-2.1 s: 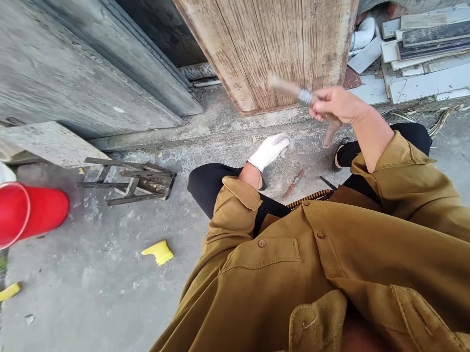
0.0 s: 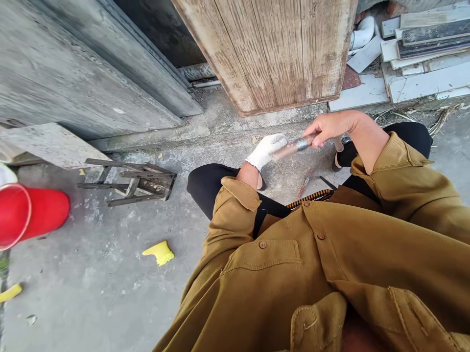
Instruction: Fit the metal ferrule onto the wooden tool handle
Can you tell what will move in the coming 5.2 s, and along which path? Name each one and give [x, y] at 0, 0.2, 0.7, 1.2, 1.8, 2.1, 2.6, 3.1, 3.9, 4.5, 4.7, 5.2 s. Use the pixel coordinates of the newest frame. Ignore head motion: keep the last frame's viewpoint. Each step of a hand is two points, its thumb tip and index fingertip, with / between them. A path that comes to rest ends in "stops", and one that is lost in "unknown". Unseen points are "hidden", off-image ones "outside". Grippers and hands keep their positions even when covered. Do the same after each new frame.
bent wooden tool handle: [307, 142] [313, 91] [308, 148] [309, 98] [307, 161] [310, 98] [308, 160] [304, 116] [298, 92] [307, 132] [299, 98] [307, 107]
thin metal wire: [299, 120] [300, 115] [294, 150] [293, 117] [296, 155] [296, 118] [296, 154] [291, 126] [286, 103] [293, 124] [289, 106] [294, 112]
right hand: [307, 148]/[310, 146] [302, 105]/[308, 108] [313, 155]/[314, 153] [301, 109]/[306, 114] [315, 164]/[315, 164] [299, 106]/[306, 113] [315, 164]/[316, 161] [302, 129]/[307, 130] [296, 108]/[299, 109] [315, 134]/[315, 135] [297, 110]/[301, 115] [310, 113]/[314, 114]

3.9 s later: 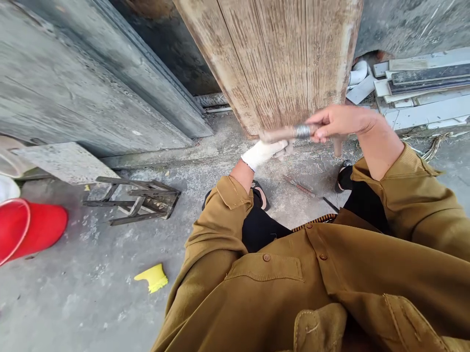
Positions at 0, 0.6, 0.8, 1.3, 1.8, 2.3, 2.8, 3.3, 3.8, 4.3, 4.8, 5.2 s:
bent wooden tool handle: [308, 130] [314, 159] [308, 133] [313, 137] [307, 151] [312, 154] [317, 116] [315, 166] [311, 133] [316, 171] [313, 125] [313, 134]
thin metal wire: [297, 137] [302, 152] [298, 137] [303, 142] [298, 150] [302, 153] [301, 126] [303, 162] [302, 140] [306, 165] [304, 137] [305, 142]
left hand: [294, 143]/[289, 150] [293, 149]/[288, 153] [295, 141]/[291, 148] [295, 153]/[293, 159] [292, 142]/[290, 147] [299, 152]/[295, 158] [297, 145]/[293, 151] [296, 153]/[292, 159] [302, 148]/[298, 155] [301, 159]/[296, 163] stops
right hand: [307, 143]/[309, 143] [322, 161]/[321, 161] [307, 143]/[310, 146] [316, 142]/[319, 142] [307, 158]/[311, 155] [317, 157]/[319, 157] [310, 125]/[319, 128] [321, 169]/[321, 169] [310, 143]/[315, 143] [324, 171]/[324, 172] [307, 132]/[318, 135] [316, 141]/[319, 140]

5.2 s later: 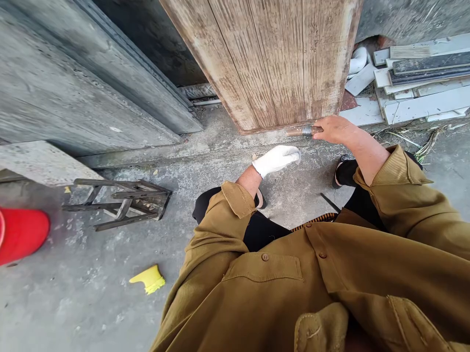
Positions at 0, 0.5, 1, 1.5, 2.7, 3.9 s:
bent wooden tool handle: [311, 130] [317, 116] [312, 140] [310, 128] [305, 118] [312, 146]
thin metal wire: [303, 140] [300, 125] [303, 145] [299, 135] [299, 133] [303, 151]
left hand: [301, 157]/[297, 164] [298, 141]/[292, 150] [299, 155]/[293, 160] [301, 144]/[294, 152] [306, 152]/[299, 159] [300, 155]/[295, 160]
right hand: [315, 138]/[317, 136] [310, 125]/[319, 127] [315, 145]/[314, 144] [306, 140]/[314, 138] [299, 128]/[304, 130] [316, 152]/[316, 151]

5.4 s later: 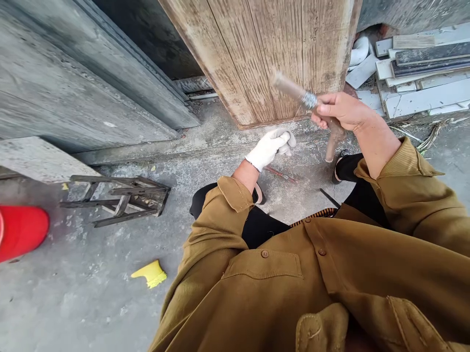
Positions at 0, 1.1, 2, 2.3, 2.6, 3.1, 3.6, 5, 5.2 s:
bent wooden tool handle: [314, 104] [307, 130] [313, 130] [315, 117] [312, 111] [310, 115] [311, 108] [304, 111] [303, 110]
thin metal wire: [298, 115] [297, 136] [302, 135] [303, 123] [299, 121] [300, 125] [298, 118] stops
left hand: [294, 133]/[294, 146] [301, 141]/[295, 148] [296, 134]/[293, 144] [297, 135]/[297, 142] [299, 133]/[297, 145] [297, 140]/[300, 145] [293, 125]/[299, 133] [302, 129]/[300, 138] [298, 127]/[297, 137]
right hand: [308, 112]/[320, 116] [304, 140]/[309, 141] [306, 141]/[315, 139] [306, 124]/[320, 127] [309, 121]/[320, 122] [303, 128]/[318, 123] [307, 118]/[318, 120] [295, 122]/[307, 120] [291, 124]/[303, 118]

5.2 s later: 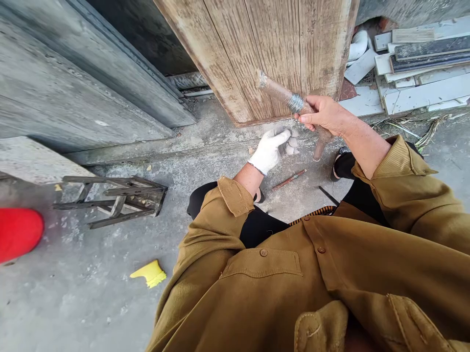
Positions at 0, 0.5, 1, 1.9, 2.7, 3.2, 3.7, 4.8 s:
bent wooden tool handle: [301, 107] [300, 111] [299, 110] [297, 124] [297, 137] [297, 121] [301, 118] [295, 125]
thin metal wire: [293, 116] [291, 118] [293, 120] [294, 133] [294, 140] [293, 128] [294, 118] [290, 130]
left hand: [296, 124]/[295, 135] [291, 132]/[290, 132] [298, 131]/[295, 136] [301, 139]/[297, 144] [301, 142]/[293, 153] [298, 137]/[294, 142] [290, 131]/[289, 132] [296, 139]/[294, 142]
right hand: [289, 122]/[300, 115] [295, 119]/[295, 112] [292, 129]/[290, 119] [294, 144]/[293, 133] [291, 149]/[296, 140] [289, 137]/[293, 126] [285, 132]/[294, 125] [288, 143]/[291, 126]

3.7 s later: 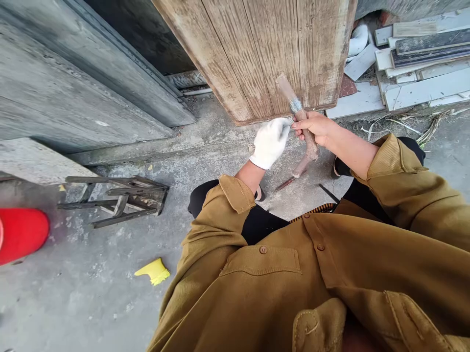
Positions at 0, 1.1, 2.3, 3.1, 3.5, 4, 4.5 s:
bent wooden tool handle: [300, 115] [294, 122] [295, 113] [295, 113] [295, 113] [296, 114] hidden
thin metal wire: [293, 115] [289, 127] [290, 119] [293, 125] [291, 118] stops
left hand: [289, 128]/[288, 130] [295, 137]/[293, 139] [290, 130]/[286, 133] [291, 135]/[285, 139] [291, 134]/[288, 134] [286, 132]/[280, 133] [287, 134]/[282, 134]
right hand: [284, 130]/[294, 122] [287, 140]/[290, 123] [283, 133]/[283, 116] unknown

